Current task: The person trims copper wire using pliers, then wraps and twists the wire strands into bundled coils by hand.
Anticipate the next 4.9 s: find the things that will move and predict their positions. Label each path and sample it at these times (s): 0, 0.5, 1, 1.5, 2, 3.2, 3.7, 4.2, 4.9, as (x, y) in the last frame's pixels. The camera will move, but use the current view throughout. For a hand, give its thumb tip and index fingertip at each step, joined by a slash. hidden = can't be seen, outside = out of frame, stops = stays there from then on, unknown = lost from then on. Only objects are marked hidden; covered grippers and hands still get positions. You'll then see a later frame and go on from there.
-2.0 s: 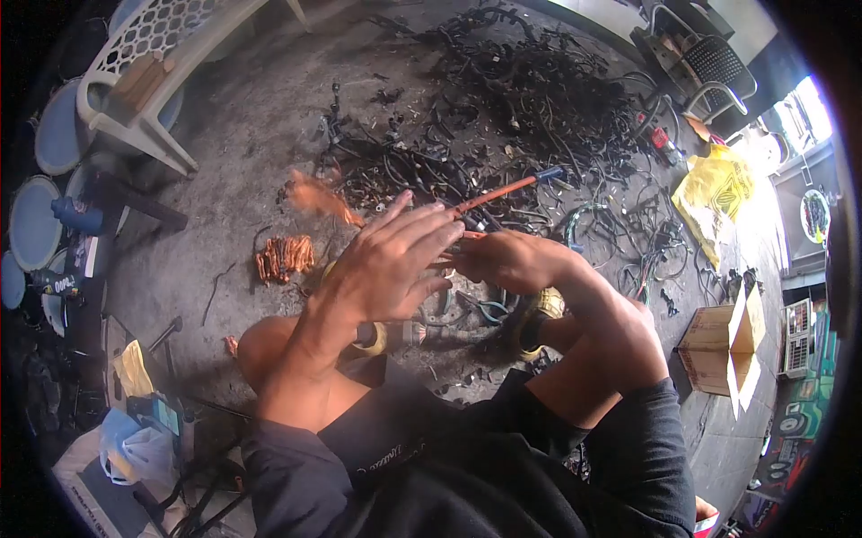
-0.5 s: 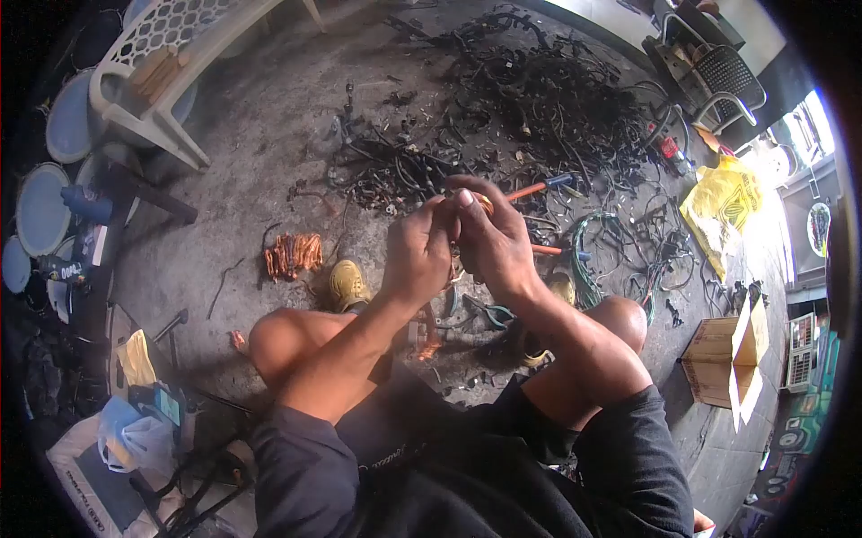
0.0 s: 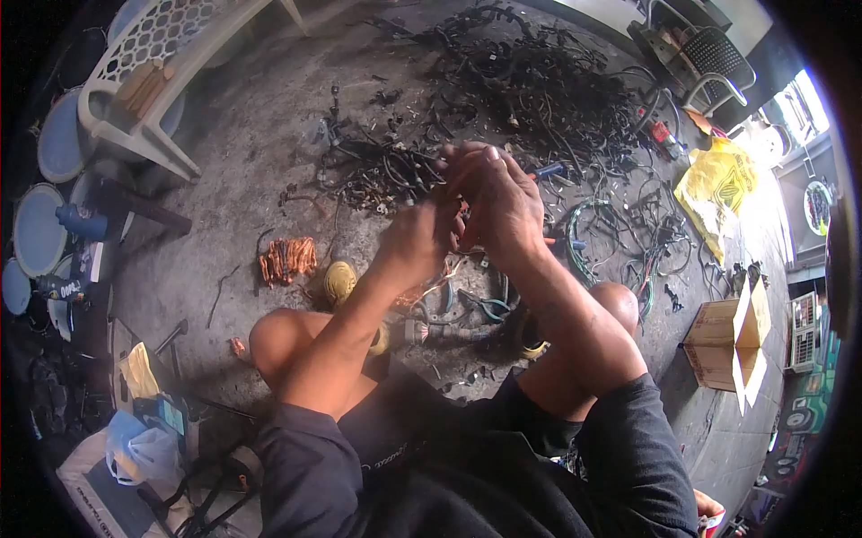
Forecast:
folded copper wire bundle: (461, 215) (481, 235) (472, 205) (445, 251) (442, 276) (388, 210) (346, 181) (397, 175) (440, 179)
pliers with teal handles: (485, 305) (485, 305) (485, 305) (485, 305) (485, 305) hidden (441, 200) (455, 210) (477, 210)
left hand: (454, 210)/(458, 197) (486, 246)/(499, 247) (464, 240)/(470, 236) (439, 264)/(439, 282) (444, 282)/(443, 298) (390, 224)/(395, 234) (349, 196)/(369, 211) (399, 198)/(398, 196) (441, 210)/(441, 199)
right hand: (493, 146)/(466, 149) (508, 145)/(505, 175) (491, 155)/(487, 151) (463, 255)/(452, 219) (457, 261)/(451, 243) (484, 317)/(487, 307) (457, 238)/(439, 224) (486, 255)/(452, 200) (505, 230)/(481, 196)

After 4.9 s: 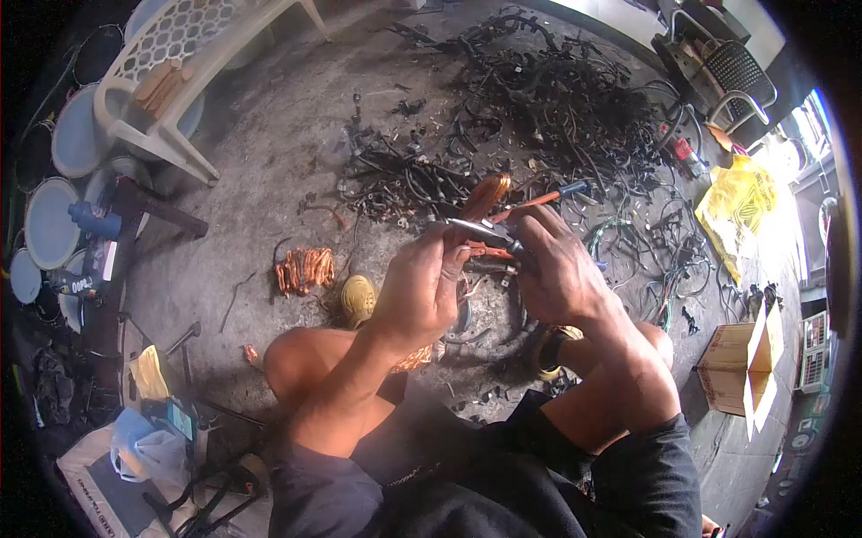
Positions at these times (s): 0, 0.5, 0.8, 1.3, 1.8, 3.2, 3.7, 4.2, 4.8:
folded copper wire bundle: (471, 213) (452, 212) (458, 226) (437, 217) (438, 227) (444, 248) (368, 210) (431, 237) (459, 250)
pliers with teal handles: (505, 241) (504, 240) (512, 244) (504, 232) (514, 223) (493, 251) (474, 258) (496, 327) (496, 327)
left hand: (472, 248)/(470, 233) (445, 249)/(439, 243) (452, 257)/(443, 249) (436, 241)/(432, 237) (427, 250)/(422, 235) (425, 275)/(428, 305) (376, 232)/(376, 239) (417, 258)/(410, 248) unknown
right hand: (534, 263)/(511, 228) (521, 270)/(501, 233) (527, 265)/(509, 231) (523, 256)/(510, 234) (535, 253)/(518, 232) (520, 278)/(496, 249) (479, 284)/(478, 278) (489, 239)/(501, 214) unknown

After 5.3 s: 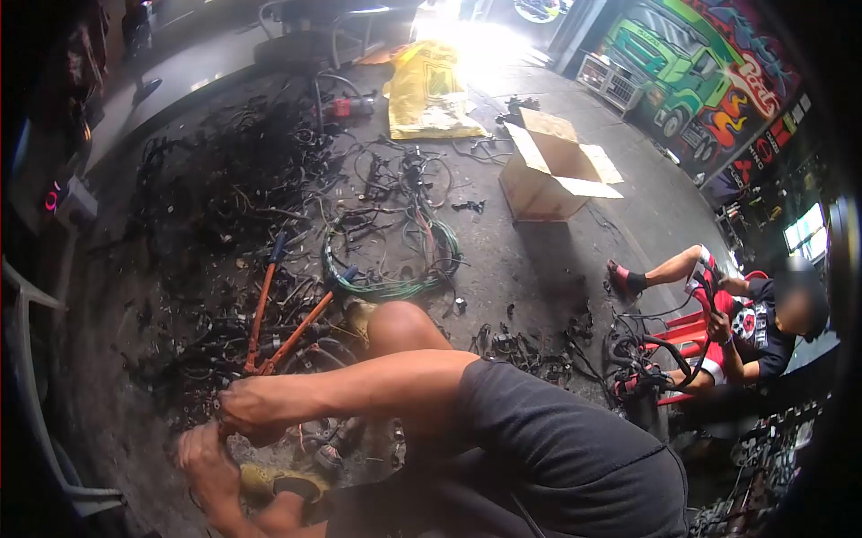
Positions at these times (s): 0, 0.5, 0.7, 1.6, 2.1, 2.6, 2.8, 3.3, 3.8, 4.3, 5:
folded copper wire bundle: (220, 428) (215, 430) (217, 423) (226, 390) (220, 427) (184, 414) (176, 396) (211, 401) (223, 413) (220, 410) (221, 432)
left hand: (216, 440)/(214, 432) (218, 454)/(202, 424) (218, 351)/(223, 265) (211, 362)/(233, 361) (227, 441)/(238, 424) (177, 427)/(190, 415) (180, 424)/(181, 415) (219, 406)/(200, 388) (230, 412)/(219, 400) (229, 415)/(223, 401) (224, 451)/(232, 398)
right hand: (248, 432)/(243, 423) (253, 438)/(245, 431) (253, 414)/(246, 408) (269, 395)/(259, 395) (245, 432)/(236, 419) (193, 426)/(196, 417) (174, 415)/(170, 400) (180, 372)/(185, 383) (188, 359)/(200, 383) (182, 356)/(204, 379) (178, 380)/(206, 394)

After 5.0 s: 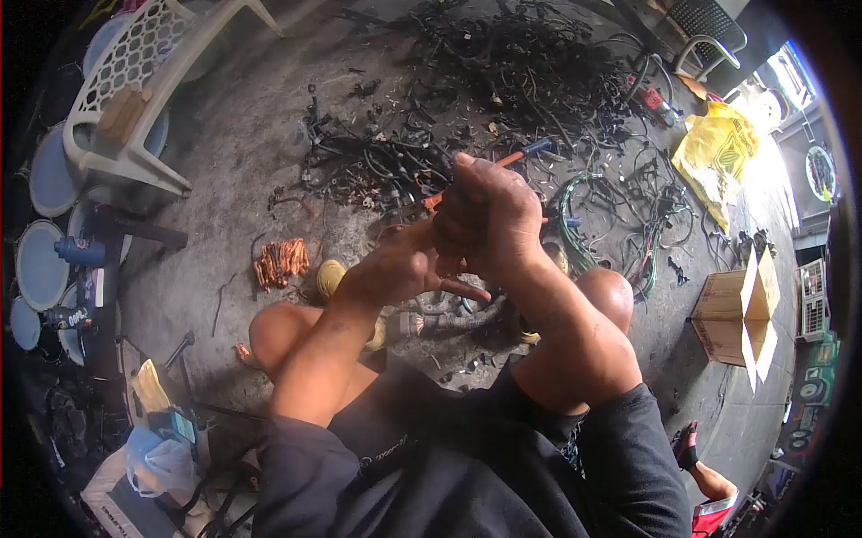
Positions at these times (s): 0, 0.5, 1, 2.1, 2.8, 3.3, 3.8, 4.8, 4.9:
folded copper wire bundle: (451, 235) (445, 205) (421, 208) (355, 181) (427, 296) (423, 310) (430, 295) (415, 279) (416, 279)
left hand: (439, 253)/(485, 220) (437, 216)/(456, 198) (406, 211)/(407, 202) (368, 192)/(386, 204) (443, 327)/(442, 309) (440, 333)/(423, 336) (433, 318)/(431, 317) (416, 302)/(413, 297) (416, 299)/(414, 293)
right hand: (468, 156)/(484, 194) (496, 141)/(477, 171) (459, 166)/(440, 179) (428, 229)/(424, 205) (428, 300)/(428, 283) (434, 301)/(423, 286) (433, 289)/(431, 280) (419, 268)/(421, 260) (419, 267)/(422, 259)

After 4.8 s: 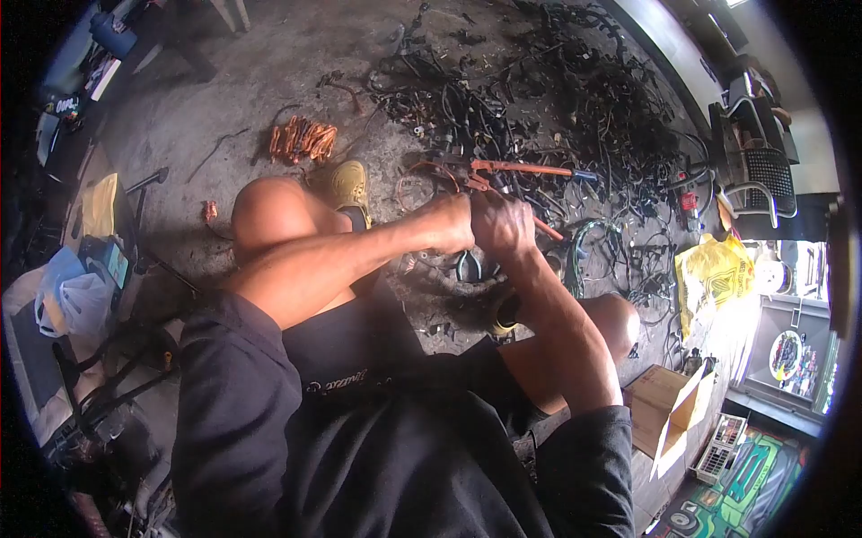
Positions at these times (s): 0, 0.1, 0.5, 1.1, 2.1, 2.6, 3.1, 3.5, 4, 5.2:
folded copper wire bundle: (471, 218) (472, 219) (474, 210) (165, 145) (283, 288) (273, 94) (543, 54) (527, 54) (468, 35) (563, 190)
long copper wire strand: hidden hidden hidden hidden (285, 272) (357, 66) (604, 87) (595, 90) (576, 71) (588, 160)
left hand: (469, 238)/(464, 233) (470, 236)/(466, 230) (473, 233)/(468, 232) (176, 143)/(181, 119) (293, 281)/(287, 285) (295, 112)/(290, 109) (571, 94)/(556, 98) (551, 69)/(535, 100) (502, 61)/(498, 76) (560, 190)/(575, 162)
right hand: (476, 211)/(479, 205) (477, 210)/(481, 205) (480, 206)/(483, 199) (474, 220)/(467, 192) (509, 282)/(506, 269) (461, 115)/(464, 42) (636, 124)/(618, 123) (639, 132)/(619, 130) (634, 149)/(618, 152) (610, 161)/(620, 153)

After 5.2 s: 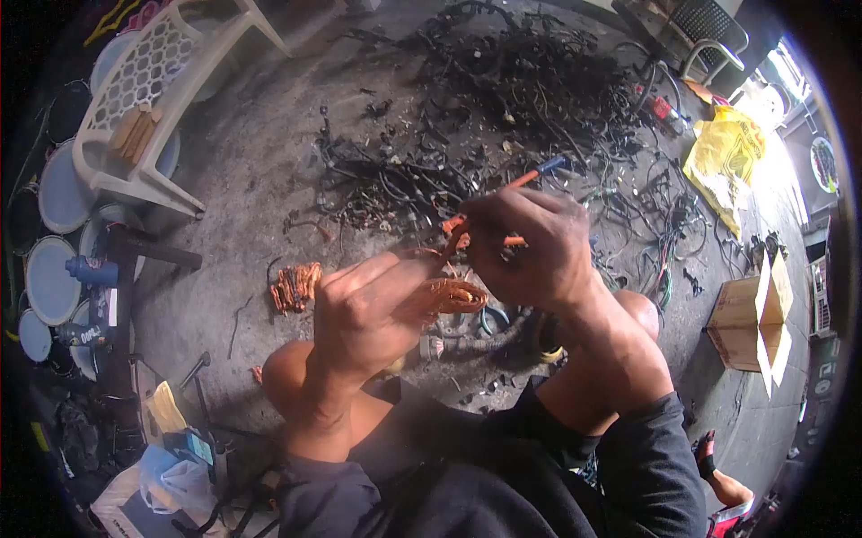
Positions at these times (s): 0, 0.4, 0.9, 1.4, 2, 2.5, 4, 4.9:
folded copper wire bundle: (442, 296) (393, 293) (387, 272) (342, 246) (330, 221) (336, 218) (459, 243) (443, 219)
long copper wire strand: (450, 249) (426, 239) (439, 254) (402, 235) (404, 206) (418, 192) (487, 223) (460, 204)
left hand: (444, 293)/(436, 264) (402, 295)/(399, 279) (408, 292)/(409, 257) (372, 259)/(367, 245) (376, 231)/(374, 219) (384, 227)/(388, 220) (476, 260)/(470, 224) (461, 230)/(460, 206)
right hand: (477, 227)/(477, 216) (504, 193)/(497, 189) (466, 253)/(455, 236) (485, 236)/(479, 186) (472, 224)/(466, 204) (493, 191)/(484, 177) (527, 138)/(507, 184) (526, 148)/(485, 162)

